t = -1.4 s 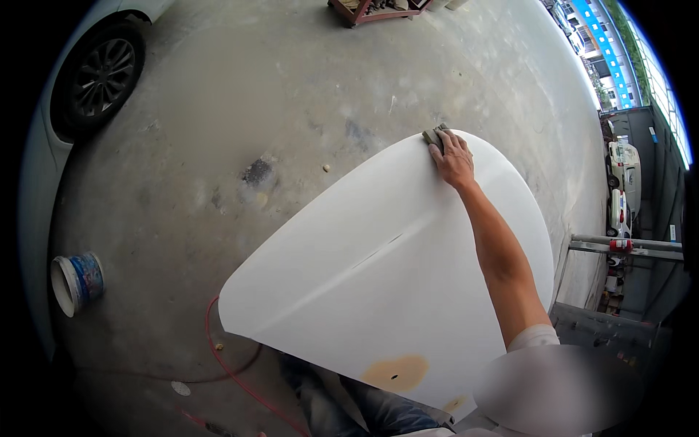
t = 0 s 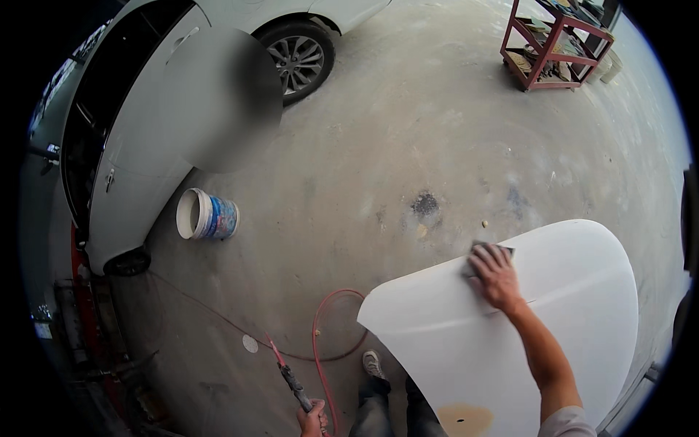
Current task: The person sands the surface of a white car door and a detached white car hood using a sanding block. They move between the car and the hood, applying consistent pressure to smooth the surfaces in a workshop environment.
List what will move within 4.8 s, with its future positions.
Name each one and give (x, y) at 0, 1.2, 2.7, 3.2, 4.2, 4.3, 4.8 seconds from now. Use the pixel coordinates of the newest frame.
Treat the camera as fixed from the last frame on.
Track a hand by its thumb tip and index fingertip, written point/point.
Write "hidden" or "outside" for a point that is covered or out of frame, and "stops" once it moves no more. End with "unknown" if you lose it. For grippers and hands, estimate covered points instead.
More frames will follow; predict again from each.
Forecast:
gray and yellow sanding block: (488, 259) (395, 294) (575, 297) (615, 286) (488, 314) (575, 300) (402, 340)
air blow gun with red nozzle and hose: (294, 385) (296, 410) (355, 396) (385, 394) (357, 389) (350, 394) (311, 400)
left hand: (323, 398)/(318, 407) (325, 417)/(323, 421) (385, 411)/(374, 416) (408, 410)/(397, 411) (386, 405)/(377, 410) (377, 409)/(369, 413) (346, 413)/(340, 419)
right hand: (479, 279)/(478, 258) (399, 315)/(389, 301) (550, 300)/(560, 286) (604, 284)/(611, 276) (475, 339)/(473, 316) (560, 313)/(572, 289) (396, 363)/(391, 343)

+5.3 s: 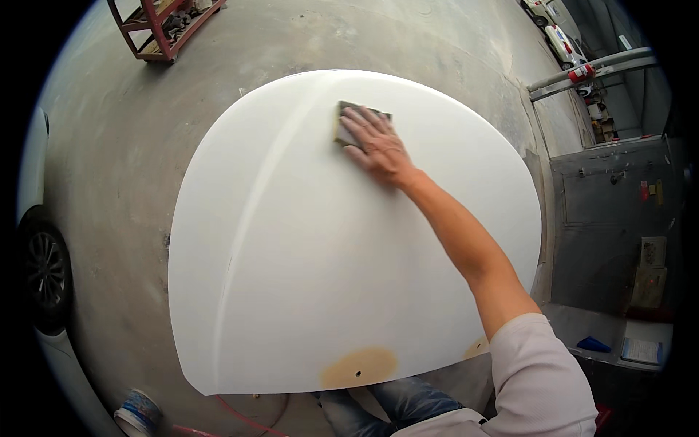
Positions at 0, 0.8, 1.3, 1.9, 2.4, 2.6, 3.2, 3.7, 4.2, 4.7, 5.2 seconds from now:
gray and yellow sanding block: (362, 126) (433, 132) (282, 121) (533, 215) (407, 129) (249, 198) (528, 226) (480, 215) (217, 287) (511, 262) (490, 291)
air blow gun with red nozzle and hose: (192, 432) (182, 381) hidden hidden hidden hidden (293, 346) (281, 421) (312, 436) outside outside
left hand: (285, 436)/outside (282, 417)/(280, 429) (283, 434)/outside (402, 404)/(404, 421) (346, 433)/outside (343, 424)/(344, 432) (364, 408)/(360, 419) (331, 430)/outside outside outside outside
right hand: (348, 149)/(346, 118) (414, 147)/(428, 122) (258, 147)/(260, 115) (530, 206)/(533, 203) (371, 140)/(392, 110) (228, 252)/(225, 203) (518, 226)/(525, 215) (454, 219)/(473, 197) (211, 334)/(197, 297) (496, 267)/(509, 251) (472, 290)/(492, 276)

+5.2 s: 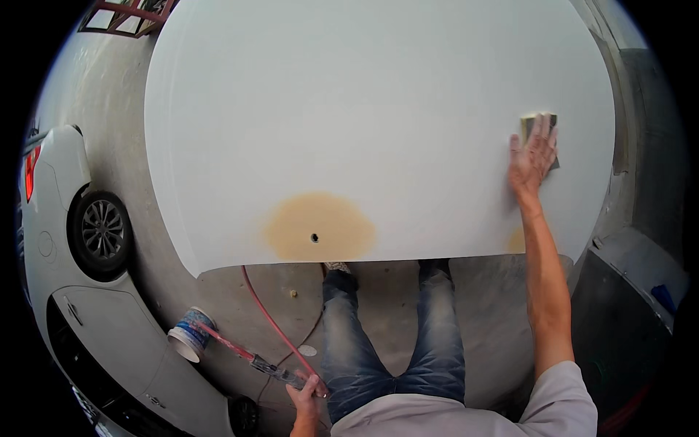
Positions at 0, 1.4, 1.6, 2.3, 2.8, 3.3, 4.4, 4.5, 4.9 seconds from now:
gray and yellow sanding block: (540, 139) (573, 234) (515, 208) (214, 244) (410, 224) (200, 242) (341, 218) (270, 224) (364, 230)
air blow gun with red nozzle and hose: (273, 370) (326, 380) (303, 385) (270, 419) (306, 404) (288, 415) (293, 404) (282, 408) (265, 402)
left hand: (314, 376)/(308, 384) (366, 383)/(360, 390) (345, 388)/(340, 396) (296, 410)/(304, 418) (331, 402)/(329, 407) (313, 408)/(315, 411) (321, 399)/(322, 404) (311, 402)/(318, 408) (307, 400)/(313, 409)
right hand: (511, 135)/(539, 116) (561, 230)/(579, 224) (476, 222)/(507, 193) (222, 271)/(210, 258) (419, 249)/(392, 243) (218, 254)/(218, 254) (358, 244)/(340, 243) (292, 251)/(281, 246) (376, 261)/(362, 258)

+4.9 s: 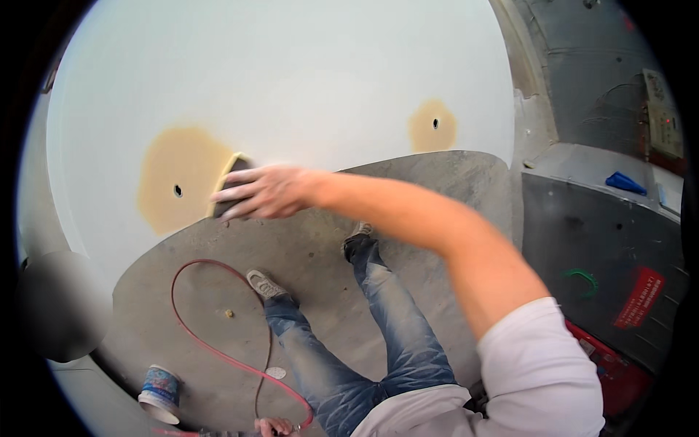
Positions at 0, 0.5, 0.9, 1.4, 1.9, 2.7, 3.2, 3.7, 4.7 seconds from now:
gray and yellow sanding block: (233, 185) (461, 144) (488, 165) (412, 148) (492, 169) (502, 158) (499, 130) outside (477, 45)
air blow gun with red nozzle and hose: (218, 434) (278, 371) (255, 305) (163, 61) (367, 0) (449, 73) (340, 106) (438, 54) (427, 96)
left hand: (263, 420)/(276, 428) (335, 364)/(332, 376) (320, 331)/(316, 356) (201, 189)/(184, 217) (383, 131)/(362, 147) (481, 168)/(477, 171) (411, 170)/(398, 171) (489, 124)/(486, 129) (479, 142)/(464, 143)
right hand: (256, 216)/(242, 219) (465, 166)/(457, 164) (488, 162)/(490, 161) (396, 135)/(421, 148) (489, 159)/(495, 171) (496, 151)/(501, 146) (497, 122)/(500, 127) outside (467, 54)/(471, 31)

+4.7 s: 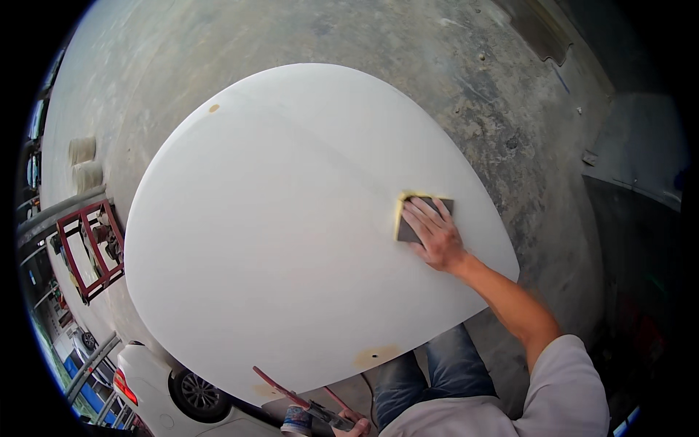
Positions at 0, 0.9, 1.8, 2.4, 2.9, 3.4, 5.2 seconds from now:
gray and yellow sanding block: (424, 219) (460, 245) (443, 226) (314, 85) (309, 118) (298, 106) (394, 113)
air blow gun with red nozzle and hose: (324, 414) (333, 412) (332, 412) (314, 409) (333, 412) (334, 410) (292, 406)
left hand: (365, 414)/(356, 415) (371, 412)/(361, 413) (372, 411)/(359, 413) (370, 413)/(362, 417) (377, 412)/(365, 416) (380, 411)/(372, 416) (367, 424)/(360, 430)
right hand: (412, 244)/(406, 211) (446, 262)/(440, 234) (432, 249)/(420, 218) (294, 113)/(288, 82) (296, 146)/(285, 118) (288, 136)/(272, 109) (373, 142)/(395, 110)

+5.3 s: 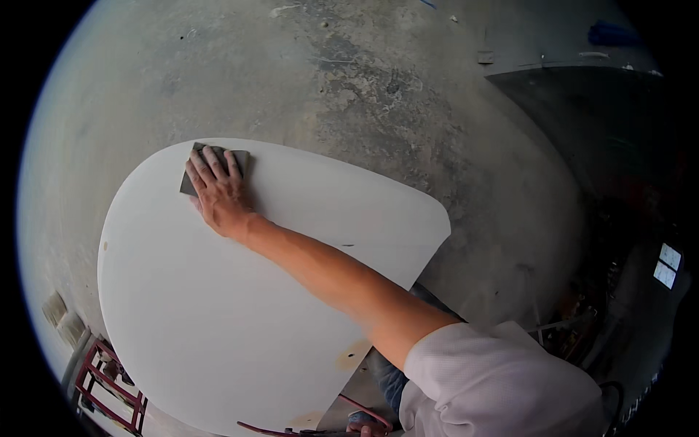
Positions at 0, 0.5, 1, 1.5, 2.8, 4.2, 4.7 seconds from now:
gray and yellow sanding block: (214, 170) (433, 212) (411, 222) (333, 175) (449, 250) (325, 236) (187, 237)
air blow gun with red nozzle and hose: (304, 434) (304, 429) (298, 433) (297, 435) (295, 436) (340, 431) (352, 417)
left hand: (370, 420)/(371, 427) (358, 424)/(354, 426) (355, 426)/(351, 432) (350, 426)/(347, 432) (342, 431)/(339, 434) (374, 418)/(369, 425) (378, 407)/(374, 413)
right hand: (206, 207)/(201, 170) (417, 210)/(426, 199) (397, 235)/(400, 219) (323, 192)/(329, 166) (457, 243)/(455, 245) (321, 260)/(306, 236) (205, 267)/(177, 253)

